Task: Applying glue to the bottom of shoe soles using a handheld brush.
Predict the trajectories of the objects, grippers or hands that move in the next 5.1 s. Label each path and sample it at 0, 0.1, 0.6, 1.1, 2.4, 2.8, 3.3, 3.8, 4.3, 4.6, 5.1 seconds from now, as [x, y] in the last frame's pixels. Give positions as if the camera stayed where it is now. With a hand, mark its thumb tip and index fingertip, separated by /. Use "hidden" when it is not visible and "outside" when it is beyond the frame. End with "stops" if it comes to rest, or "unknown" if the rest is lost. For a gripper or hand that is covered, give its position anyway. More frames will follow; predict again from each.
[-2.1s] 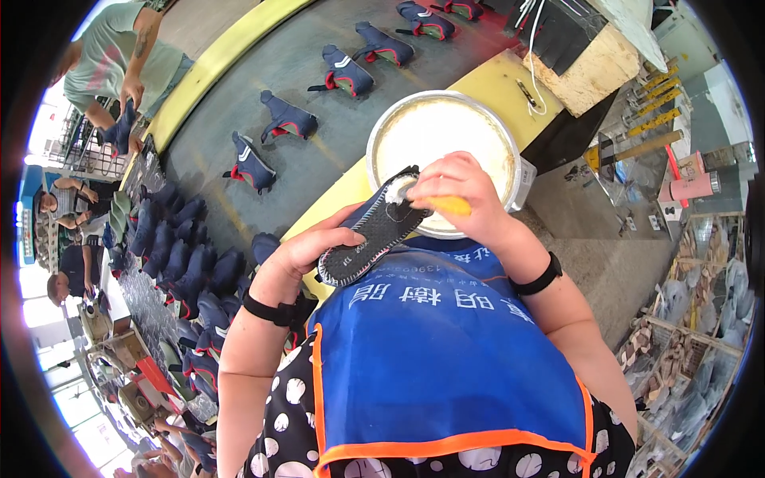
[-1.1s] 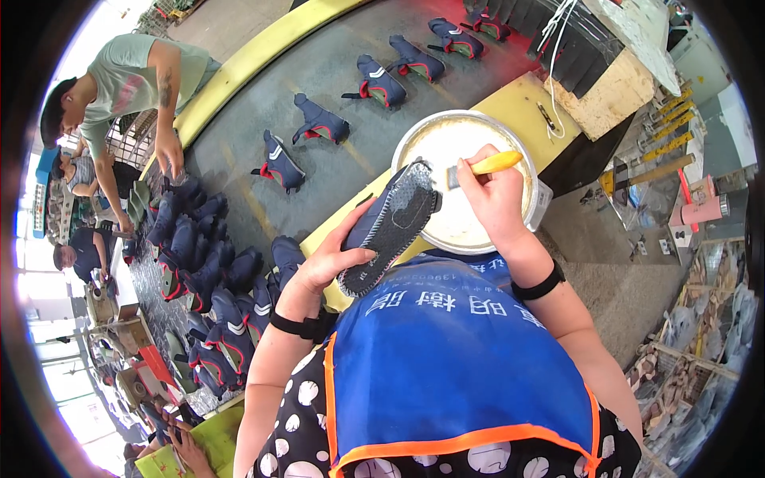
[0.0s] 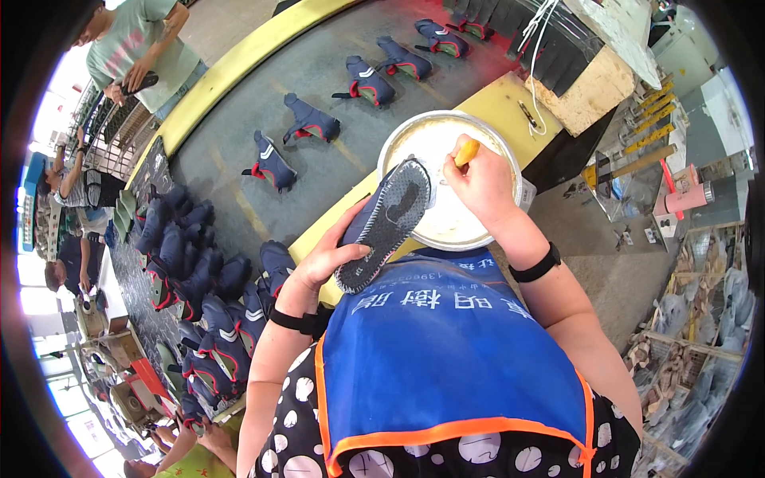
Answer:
yellow-handled glue brush: [463, 155] [472, 151] [480, 161] [481, 142] [489, 144] [489, 152] [493, 161] [500, 160] [496, 163] [489, 162] [484, 168]
navy shoe with red trim: [385, 225] [380, 223] [337, 209] [259, 199] [267, 172] stops
navy shoe with red trim: [197, 275] [197, 275] [197, 275] [197, 275] [144, 230] [318, 220] [352, 234] [354, 242] [346, 257] stops
left hand: [364, 251]/[373, 200] [361, 250]/[369, 200] [309, 219]/[336, 210] [256, 199]/[235, 206] [167, 222]/[174, 231] [296, 211]/[300, 214] [366, 261]/[330, 232] [366, 259]/[339, 235] [353, 268]/[346, 251] stops
right hand: [446, 157]/[457, 160] [448, 152]/[459, 155] [460, 164]/[466, 168] [471, 136]/[478, 140] [479, 138]/[486, 143] [477, 145]/[484, 152] [484, 153]/[489, 160] [495, 151]/[492, 155] [498, 154]/[491, 157] [489, 156]/[482, 156] [483, 163]/[478, 160]

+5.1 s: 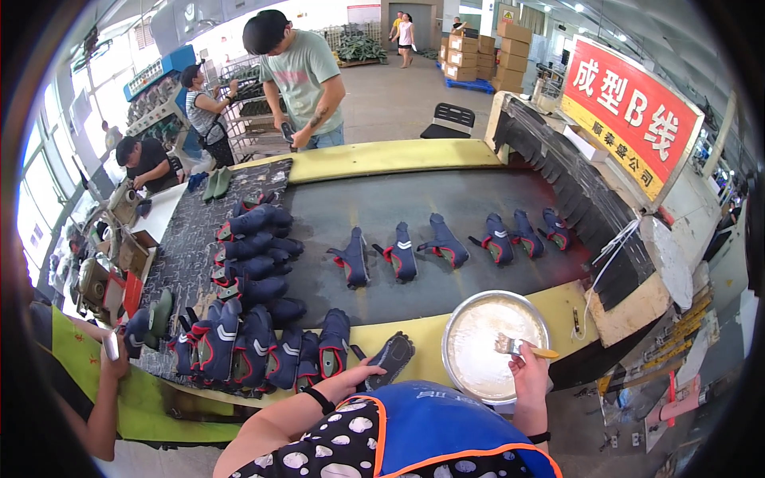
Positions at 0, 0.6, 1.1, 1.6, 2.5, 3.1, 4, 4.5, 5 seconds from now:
yellow-handled glue brush: [525, 349] [519, 342] [517, 343] [491, 361] [506, 341] [484, 358] [516, 332] [539, 326] [500, 289]
navy shoe with red trim: [387, 361] [387, 341] [413, 356] [435, 363] [429, 363] [438, 346] [435, 358] [422, 322] [419, 299]
left hand: [385, 372]/[381, 360] [374, 356]/[381, 329] [399, 360]/[408, 346] [432, 358]/[441, 354] [414, 364]/[430, 348] [423, 359]/[432, 328] [413, 360]/[434, 346] [405, 351]/[413, 303] [385, 321]/[412, 290]
right hand: [526, 344]/[523, 341] [512, 341]/[515, 339] [505, 342]/[510, 342] [482, 360]/[483, 353] [493, 337]/[498, 340] [472, 350]/[478, 359] [504, 331]/[510, 331] [526, 321]/[529, 316] [487, 287]/[492, 279]

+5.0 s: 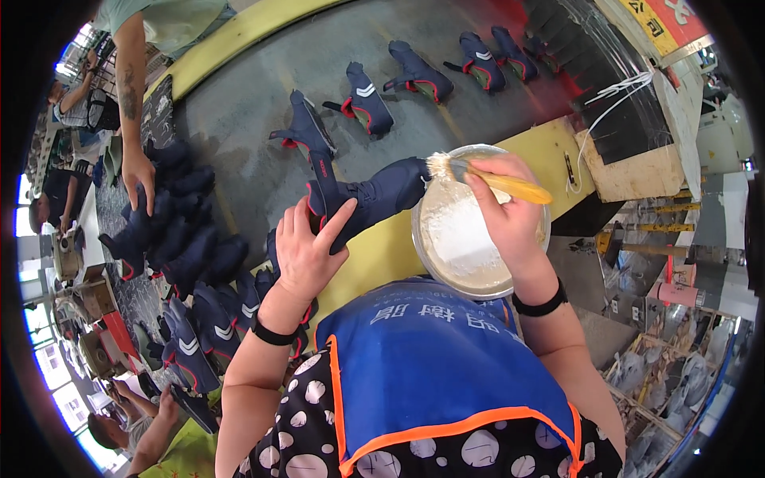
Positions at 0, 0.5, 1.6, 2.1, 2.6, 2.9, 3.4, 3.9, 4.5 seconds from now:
yellow-handled glue brush: [493, 180] [466, 205] [409, 254] [517, 192] [514, 176] [510, 181] [520, 202] [495, 222] [507, 279]
navy shoe with red trim: [368, 200] [368, 213] [349, 211] [276, 167] [289, 144] stops
navy shoe with white chevrons: [185, 344] [185, 344] [185, 344] [185, 344] [185, 344] [185, 344] [180, 327] [357, 276] [420, 284]
left hand: [334, 243]/[352, 197] [339, 254]/[344, 206] [331, 247]/[338, 209] [282, 165]/[267, 171] [309, 195]/[290, 176] [225, 306]/[201, 281] [203, 347]/[159, 326] [340, 298]/[345, 251] [409, 277]/[419, 263]
right hand: [470, 176]/[477, 164] [460, 206]/[440, 159] [425, 243]/[370, 230] [502, 193]/[504, 177] [490, 176]/[493, 168] [488, 179]/[493, 175] [498, 202]/[505, 197] [484, 227]/[493, 225] [491, 274]/[498, 266]

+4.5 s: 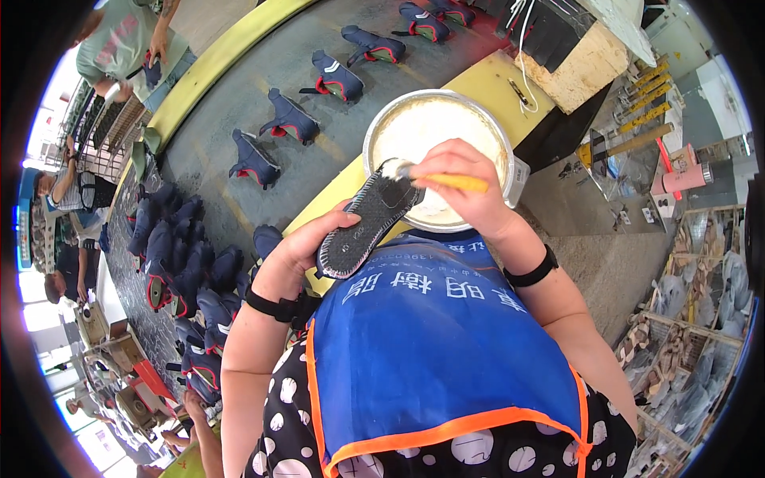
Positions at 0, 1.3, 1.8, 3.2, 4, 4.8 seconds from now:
yellow-handled glue brush: [440, 179] [426, 165] [430, 134] [473, 118] [436, 131] [440, 140]
navy shoe with white chevrons: [369, 221] [343, 224] [342, 215] [213, 189] [208, 178] [208, 178]
left hand: [354, 215]/[371, 207] [334, 240]/[346, 201] [341, 236]/[341, 179] [252, 206]/[224, 200] [331, 290]/[325, 292] [317, 318]/[311, 317]
right hand: [422, 180]/[423, 169] [405, 161]/[420, 167] [412, 133]/[424, 138] [458, 112]/[463, 118] [419, 128]/[426, 132] [419, 139]/[429, 144]

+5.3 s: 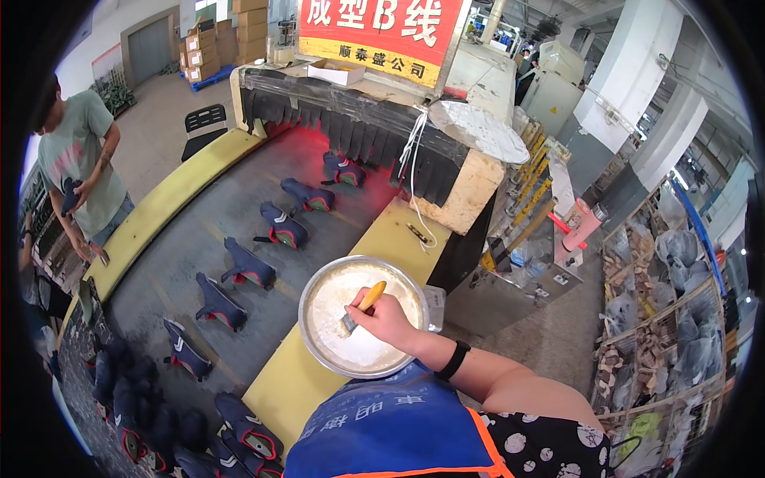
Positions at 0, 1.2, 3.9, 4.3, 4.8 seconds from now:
yellow-handled glue brush: [363, 305] [359, 321] hidden [355, 329] [356, 324]
left hand: outside/[280, 477] outside unknown

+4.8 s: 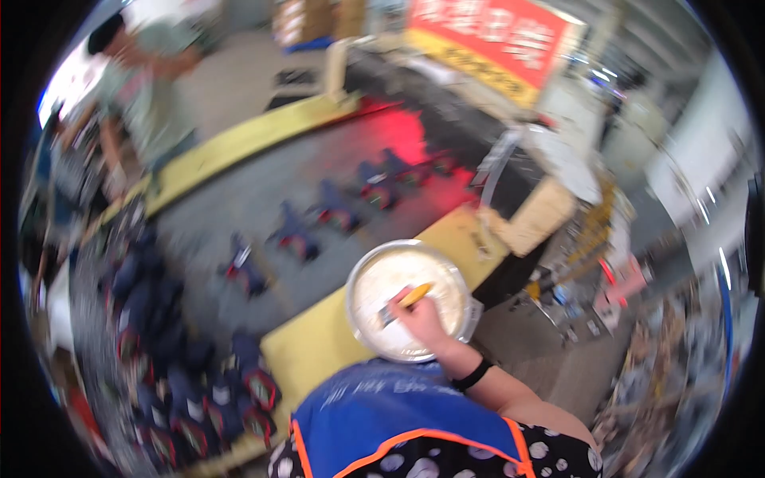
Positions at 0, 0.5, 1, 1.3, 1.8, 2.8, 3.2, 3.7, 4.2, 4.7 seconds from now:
yellow-handled glue brush: [405, 302] [425, 283] [437, 293] [446, 292] [432, 271] [433, 284] [452, 291] [432, 294] [438, 294] [416, 326]
navy shoe with red trim: [253, 368] [253, 368] [300, 339] [306, 351] [273, 354] stops
navy shoe with red trim: [133, 320] [133, 320] [133, 320] [133, 320] [135, 312] [300, 329] [324, 348] [329, 335] [323, 339] [368, 336]
left hand: outside [251, 384]/[244, 388] [314, 370]/[285, 351] [314, 380]/[288, 358] [131, 335]/[121, 306] [291, 328]/[313, 332] [317, 370]/[297, 370] [326, 362]/[305, 327] [306, 358]/[305, 333] [347, 347]/[353, 330]
right hand: [389, 304]/[394, 305] [415, 279]/[419, 284] [425, 288]/[428, 293] [437, 288]/[439, 291] [423, 268]/[427, 272] [423, 281]/[428, 282] [436, 290]/[442, 292] [420, 296]/[425, 294] [421, 298]/[426, 295] [403, 328]/[405, 318]

